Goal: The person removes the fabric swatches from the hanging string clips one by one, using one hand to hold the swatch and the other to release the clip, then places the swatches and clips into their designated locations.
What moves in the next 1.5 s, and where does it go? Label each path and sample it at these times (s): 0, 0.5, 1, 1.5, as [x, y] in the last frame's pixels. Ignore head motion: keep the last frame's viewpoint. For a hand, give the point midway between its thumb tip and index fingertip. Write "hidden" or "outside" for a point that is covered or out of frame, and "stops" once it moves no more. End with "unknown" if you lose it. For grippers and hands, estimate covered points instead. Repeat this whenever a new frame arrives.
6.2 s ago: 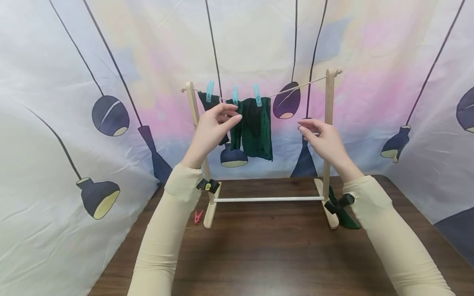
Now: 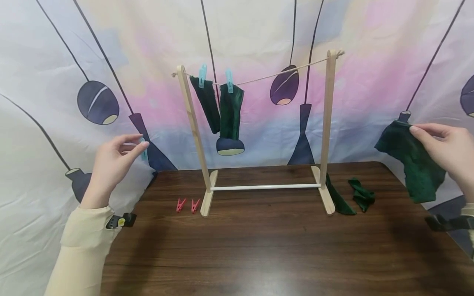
dark green fabric swatch: [413, 160] [409, 166] [398, 174] [393, 184]
light blue clothespin: [144, 150] [153, 162] [153, 188] [154, 202]
left hand: [138, 140] [147, 156] [151, 176] [151, 191]
right hand: [413, 127] [408, 139] [397, 150] [391, 161]

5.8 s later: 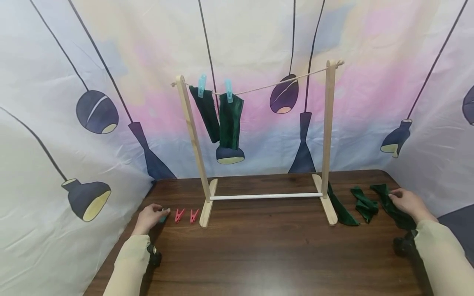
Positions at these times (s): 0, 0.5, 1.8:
left hand: [157, 210] [145, 206] [140, 131]

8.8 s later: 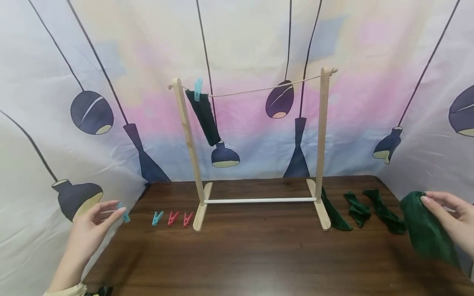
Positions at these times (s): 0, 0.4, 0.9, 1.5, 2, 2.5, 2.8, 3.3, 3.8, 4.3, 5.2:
dark green fabric swatch: [427, 229] [426, 247] [417, 263] [408, 264] [406, 268] [404, 267] [406, 268] [402, 265] [402, 265] [402, 265] hidden
light blue clothespin: [124, 213] [121, 228] [121, 238] [126, 244] stops
left hand: [114, 207] [116, 221] [120, 230] [125, 237] [128, 241] [127, 243] [127, 242] [123, 231] [115, 203] [139, 174] [162, 115]
right hand: [422, 195] [411, 214] [400, 229] [385, 235] [381, 242] [379, 245] [380, 244] [388, 229] [413, 196] [356, 171] [289, 116]

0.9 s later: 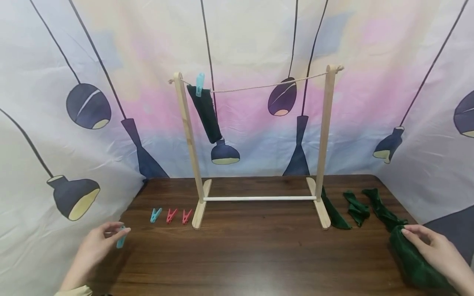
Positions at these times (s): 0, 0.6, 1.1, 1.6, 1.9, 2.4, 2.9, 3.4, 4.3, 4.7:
dark green fabric swatch: [416, 263] [407, 264] [405, 267] [403, 266] [405, 268] [401, 265] [401, 265] [401, 265] hidden hidden
light blue clothespin: [121, 238] [125, 243] stops
left hand: [118, 228] [123, 235] [125, 239] [125, 240] [124, 240] [121, 228] [112, 200] [137, 171] [163, 111] [175, 85]
right hand: [399, 229] [385, 235] [379, 241] [378, 244] [379, 244] [387, 229] [413, 197] [359, 171] [295, 115] [268, 102]

